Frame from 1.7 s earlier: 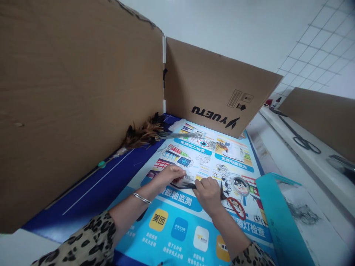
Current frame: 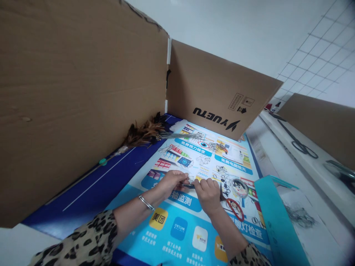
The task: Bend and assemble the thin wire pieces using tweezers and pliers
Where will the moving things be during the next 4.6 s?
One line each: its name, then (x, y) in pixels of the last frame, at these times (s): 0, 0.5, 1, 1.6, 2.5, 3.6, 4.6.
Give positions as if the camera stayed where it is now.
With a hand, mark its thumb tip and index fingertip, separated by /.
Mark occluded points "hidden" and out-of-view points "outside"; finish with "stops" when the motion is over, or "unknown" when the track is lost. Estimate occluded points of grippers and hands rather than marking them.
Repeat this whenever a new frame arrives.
yellow-handled pliers: (192, 185) (192, 186) (192, 186) (193, 189) (204, 184) (202, 184) (214, 177)
thin silver wire piece: (189, 180) (189, 180) (188, 179) (190, 183) (192, 178) (193, 181) (188, 166)
left hand: (189, 174)/(188, 179) (189, 174)/(188, 179) (190, 175)/(189, 181) (190, 182)/(193, 183) (189, 175)/(188, 178) (191, 182)/(189, 184) (180, 168)/(184, 167)
right hand: (198, 184)/(196, 181) (198, 184)/(197, 181) (195, 188)/(197, 189) (191, 192)/(196, 192) (197, 183)/(197, 187) (196, 184)/(198, 190) (206, 177)/(205, 180)

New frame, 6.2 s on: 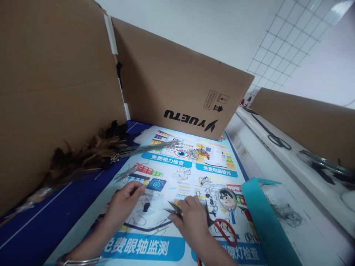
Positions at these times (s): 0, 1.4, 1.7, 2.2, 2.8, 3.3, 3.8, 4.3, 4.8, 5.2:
yellow-handled pliers: (180, 212) (162, 234) stops
thin silver wire piece: (146, 186) (148, 190) (149, 194) (147, 193) (150, 203) (152, 206) (154, 203) (159, 201) (160, 203) (158, 204)
left hand: (146, 187)/(142, 191) (145, 192)/(146, 194) (145, 192)/(144, 196) (145, 188)/(141, 195) (145, 192)/(141, 200) (149, 197)/(147, 203) (148, 197)/(146, 204) (153, 200)/(150, 207) (152, 202)/(150, 210) (150, 198)/(153, 204)

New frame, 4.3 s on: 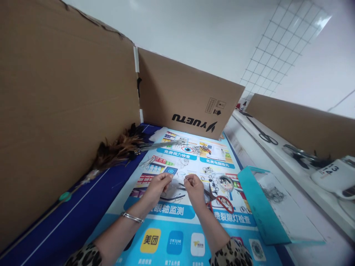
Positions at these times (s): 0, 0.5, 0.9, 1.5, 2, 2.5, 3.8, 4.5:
thin silver wire piece: (177, 178) (177, 179) (176, 180) (177, 180) (177, 180) (179, 179) (165, 171) (165, 174)
left hand: (173, 176)/(170, 182) (173, 176)/(171, 183) (172, 174)/(173, 179) (173, 174)/(175, 181) (175, 177)/(175, 179) (175, 179)/(174, 180) (160, 168)/(158, 168) (162, 175)/(162, 174)
right hand: (186, 180)/(186, 179) (188, 181)/(187, 181) (186, 181)/(186, 182) (185, 182)/(185, 183) (184, 183)/(184, 184) (189, 179)/(188, 180) (190, 181)/(190, 180) (190, 189)/(191, 187)

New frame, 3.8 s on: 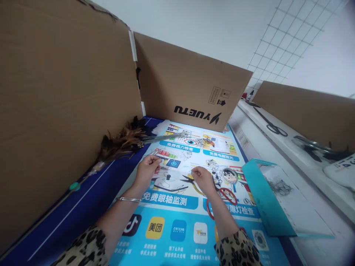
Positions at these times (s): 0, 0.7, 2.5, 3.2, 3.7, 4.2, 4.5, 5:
yellow-handled pliers: (192, 182) (191, 178) (193, 178) (192, 171) (185, 167) (194, 167) (199, 164) (201, 162)
left hand: (162, 160)/(161, 160) (165, 167)/(165, 166) (166, 176)/(165, 177) (179, 176)/(181, 174) (175, 175)/(177, 172) unknown
right hand: (193, 173)/(193, 173) (193, 181)/(194, 179) (201, 178)/(197, 176) (193, 180)/(190, 177) (192, 184)/(186, 184) (198, 177)/(195, 174) (202, 174)/(200, 169) (200, 175)/(198, 171)

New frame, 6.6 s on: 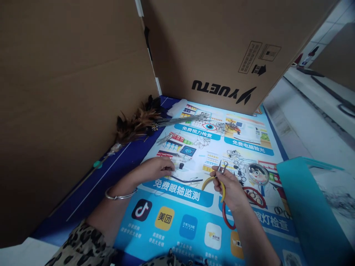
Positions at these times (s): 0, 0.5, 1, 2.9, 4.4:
left hand: (173, 174)/(175, 172) (172, 170)/(173, 171) (183, 177)/(184, 177) (179, 174)/(187, 174) (133, 192)/(137, 192)

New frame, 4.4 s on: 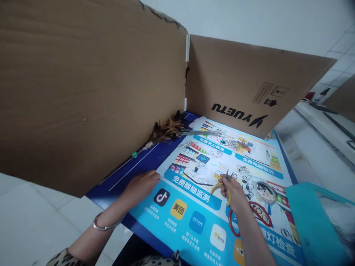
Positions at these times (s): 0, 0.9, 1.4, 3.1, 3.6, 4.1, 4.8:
yellow-handled pliers: (224, 185) (225, 184) (226, 185) (222, 186) (210, 195) (217, 191) (227, 186)
left hand: (160, 180)/(161, 182) (158, 160)/(161, 160) (154, 156)/(155, 156) (196, 161)/(192, 163) unknown
right hand: (225, 178)/(224, 176) (224, 178)/(223, 176) (224, 177)/(223, 176) (220, 184)/(216, 182) (204, 197)/(199, 193) (208, 189)/(204, 191) (216, 183)/(215, 180)

